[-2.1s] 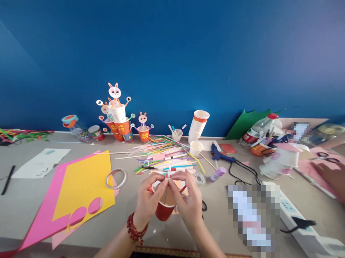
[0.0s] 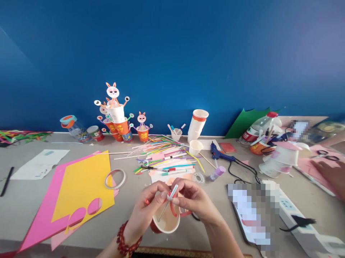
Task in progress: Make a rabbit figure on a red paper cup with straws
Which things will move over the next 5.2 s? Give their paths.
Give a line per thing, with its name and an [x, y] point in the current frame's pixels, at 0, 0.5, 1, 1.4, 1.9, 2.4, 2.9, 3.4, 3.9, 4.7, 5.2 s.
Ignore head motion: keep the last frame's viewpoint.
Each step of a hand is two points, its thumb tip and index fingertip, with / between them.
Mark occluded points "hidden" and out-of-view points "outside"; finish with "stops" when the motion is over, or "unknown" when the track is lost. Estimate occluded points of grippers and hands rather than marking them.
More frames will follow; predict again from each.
red paper cup with straws: [165, 219] [165, 216] [167, 203] [164, 203] [165, 200] [164, 200] [164, 201] [164, 199] [158, 200] [151, 204] [160, 210]
paper rabbit face cutout: [173, 191] [173, 191] [173, 191] [173, 191] [173, 191] [173, 191] [173, 191] [173, 191] [173, 191] [172, 192] [180, 180]
left hand: [166, 191]/[167, 202] [166, 188]/[166, 200] [164, 190]/[168, 188] [165, 187]/[170, 183] [167, 183]/[171, 178] [166, 184]/[171, 179] [167, 185]/[171, 180] [167, 184]/[172, 180] [154, 180]/[155, 177] [148, 185]/[149, 182] [160, 186]/[161, 186]
right hand: [173, 199]/[175, 198] [178, 193]/[175, 195] [171, 186]/[172, 184] [172, 186]/[170, 189] [173, 183]/[172, 188] [172, 184]/[171, 187] [173, 184]/[172, 188] [175, 184]/[173, 189] [201, 178]/[200, 183] [177, 197]/[174, 189] [182, 180]/[185, 184]

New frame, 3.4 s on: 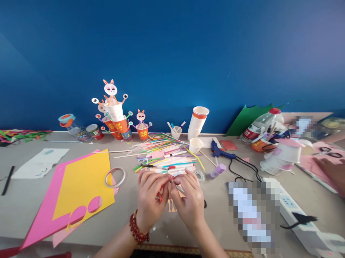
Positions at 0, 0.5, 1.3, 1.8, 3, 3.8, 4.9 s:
red paper cup with straws: [163, 198] [158, 198] [150, 203] [159, 208] [163, 209] [152, 209] [150, 208]
paper rabbit face cutout: hidden [173, 189] [172, 190] [179, 178] [171, 178] [175, 188] [172, 193]
black-handled scissors: [205, 204] [205, 204] [205, 204] [205, 204] [205, 204] hidden [194, 198]
left hand: [167, 182]/[172, 178] [153, 178]/[155, 175] [147, 183]/[148, 181] [159, 185]/[160, 184] [166, 185]/[168, 186] [153, 184]/[154, 182] [162, 186]/[161, 187]
right hand: [175, 183]/[172, 187] [200, 176]/[200, 181] [177, 195]/[174, 187] [181, 178]/[184, 182] [173, 180]/[178, 183] [176, 191]/[179, 193] [191, 207]/[197, 208]

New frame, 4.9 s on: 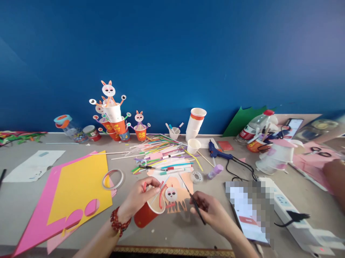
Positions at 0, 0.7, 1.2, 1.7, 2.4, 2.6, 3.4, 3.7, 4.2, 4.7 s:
red paper cup with straws: [149, 210] [150, 214] [149, 215] [149, 214] [148, 212] [148, 213] [147, 215] [149, 215] [157, 205] [161, 215]
black-handled scissors: [192, 199] [184, 202] [185, 201] [184, 201] [193, 195] [192, 195] [191, 206] stops
left hand: [161, 188]/[160, 188] [163, 192]/[163, 194] [162, 192]/[162, 194] [162, 192]/[162, 193] [155, 186]/[154, 187] [154, 188]/[153, 188] [152, 188]/[152, 190] [155, 188]/[154, 191] [158, 188]/[161, 189] [166, 187]/[168, 191]
right hand: [190, 208]/[196, 209] [180, 211]/[192, 210] [180, 211]/[193, 210] [180, 209]/[194, 209] [199, 201]/[201, 202] [200, 200]/[202, 203] [177, 197]/[175, 192] [178, 190]/[179, 193] [189, 202]/[182, 202] [178, 189]/[181, 193]

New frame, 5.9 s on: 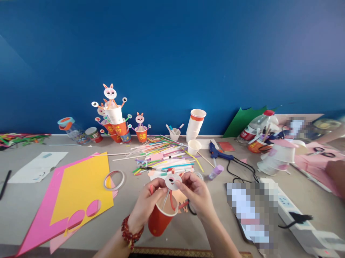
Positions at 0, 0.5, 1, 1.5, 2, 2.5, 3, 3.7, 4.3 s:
red paper cup with straws: [162, 215] [162, 215] [162, 216] [162, 215] [163, 215] [163, 217] [164, 218] [164, 217] [162, 203]
paper rabbit face cutout: [173, 181] [173, 180] [172, 180] [173, 180] [172, 179] [173, 182] [174, 183] [172, 181] [165, 169]
left hand: [168, 187]/[169, 187] [168, 187]/[169, 187] [168, 187]/[169, 187] [169, 187]/[170, 187] [169, 186]/[168, 188] [170, 188]/[168, 191] [170, 189]/[168, 193] [168, 188]/[168, 189] [163, 196]/[159, 178]
right hand: [177, 180]/[181, 185] [177, 179]/[180, 184] [175, 183]/[178, 179] [174, 183]/[177, 175] [174, 184]/[177, 175] [171, 184]/[171, 184] [170, 182]/[174, 186] [169, 185]/[171, 185] [187, 174]/[179, 172]

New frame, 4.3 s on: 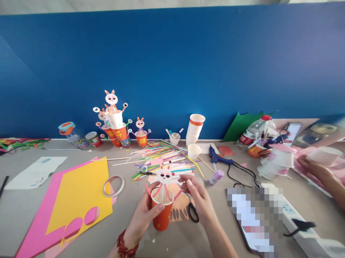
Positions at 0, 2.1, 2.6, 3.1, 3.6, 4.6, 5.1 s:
red paper cup with straws: [162, 210] [127, 177] [125, 180] stops
paper rabbit face cutout: [165, 174] [131, 160] [130, 161] stops
black-handled scissors: [192, 207] [190, 199] [192, 200] [198, 203] [193, 192] [204, 203] [204, 203]
left hand: [163, 202]/[159, 183] [128, 168]/[120, 161] [131, 174]/[128, 166] [159, 188]/[159, 191] [168, 199]/[172, 185] [173, 200]/[175, 178] [175, 211]/[178, 183]
right hand: [187, 179]/[179, 177] [192, 205]/[192, 208] [198, 211]/[197, 206] [207, 213]/[202, 205] [194, 204]/[189, 195] [179, 205]/[178, 188] [179, 206]/[178, 189]

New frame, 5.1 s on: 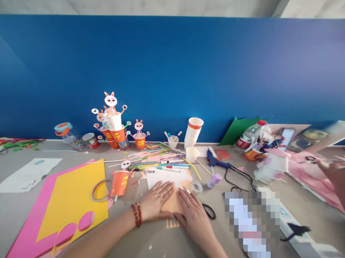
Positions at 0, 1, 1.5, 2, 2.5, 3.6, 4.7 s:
black-handled scissors: [203, 206] [203, 206] [203, 206] [203, 206] [203, 206] [203, 206] [194, 198]
left hand: [173, 216]/[176, 187] [157, 214]/[158, 188] [156, 215]/[157, 190] [155, 222]/[154, 192] [152, 223]/[150, 193] [153, 212]/[152, 189] [152, 204]/[155, 192]
right hand: [177, 210]/[177, 192] [180, 210]/[177, 195] [179, 207]/[176, 198] [178, 205]/[175, 197] [177, 206]/[175, 197] [181, 211]/[176, 200] [193, 193]/[191, 187]

